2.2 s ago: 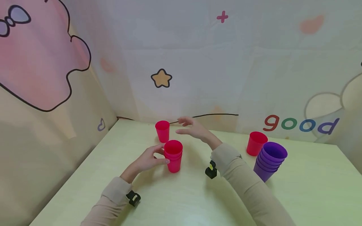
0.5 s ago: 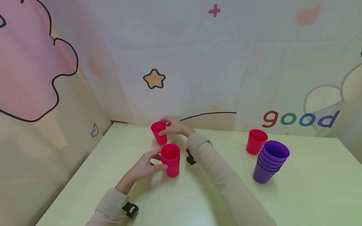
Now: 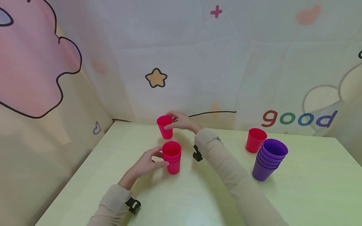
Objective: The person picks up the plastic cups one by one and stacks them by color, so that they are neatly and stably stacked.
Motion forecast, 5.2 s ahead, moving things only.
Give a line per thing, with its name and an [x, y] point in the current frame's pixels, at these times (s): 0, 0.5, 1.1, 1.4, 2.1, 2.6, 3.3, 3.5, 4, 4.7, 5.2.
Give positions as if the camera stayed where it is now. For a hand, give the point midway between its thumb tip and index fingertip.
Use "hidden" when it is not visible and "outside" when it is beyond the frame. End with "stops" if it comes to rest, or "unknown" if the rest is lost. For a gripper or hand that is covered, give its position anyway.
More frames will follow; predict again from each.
red plastic cup: [165, 127] [169, 123] [171, 120] [173, 122] [175, 125] [175, 130] [172, 138] [172, 140] [172, 144] [171, 148] [172, 149]
right hand: [168, 122] [172, 118] [175, 116] [176, 118] [178, 120] [179, 125] [176, 133] [176, 135] [175, 139] [175, 143] [175, 144]

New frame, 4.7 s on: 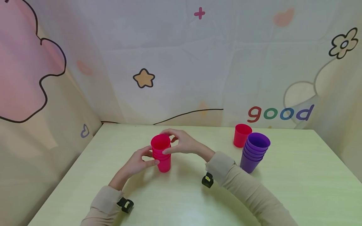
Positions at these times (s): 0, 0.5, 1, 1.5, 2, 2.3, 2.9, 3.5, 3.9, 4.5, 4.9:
right hand: [164, 142] [165, 143] [174, 137] [187, 136] [204, 137] [218, 138] [249, 137] [259, 141] [256, 142] [254, 144] [250, 143]

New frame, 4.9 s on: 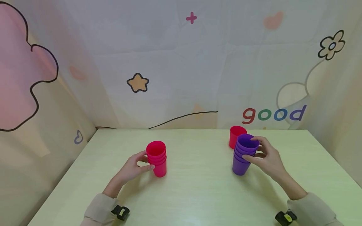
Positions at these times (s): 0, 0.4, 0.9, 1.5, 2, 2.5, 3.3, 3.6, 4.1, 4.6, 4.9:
stack of purple cups: [245, 154] [239, 154] [229, 153] [218, 152] stops
right hand: [244, 144] [239, 144] [229, 144] [219, 143] [219, 143] [231, 140] [237, 130] [237, 128] [235, 129] [238, 129] [240, 129]

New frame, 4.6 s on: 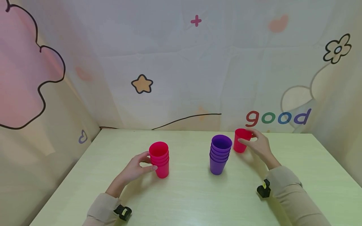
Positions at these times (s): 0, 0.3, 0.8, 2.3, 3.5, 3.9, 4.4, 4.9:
red plastic cup: [242, 140] [244, 140] [248, 138] [250, 129] [231, 124] [211, 122] [193, 123] [178, 126]
left hand: [161, 157] [161, 158] [161, 158] [160, 151] [159, 146] stops
right hand: [241, 131] [243, 131] [247, 129] [250, 121] [229, 114] [213, 113] [196, 114] [182, 118]

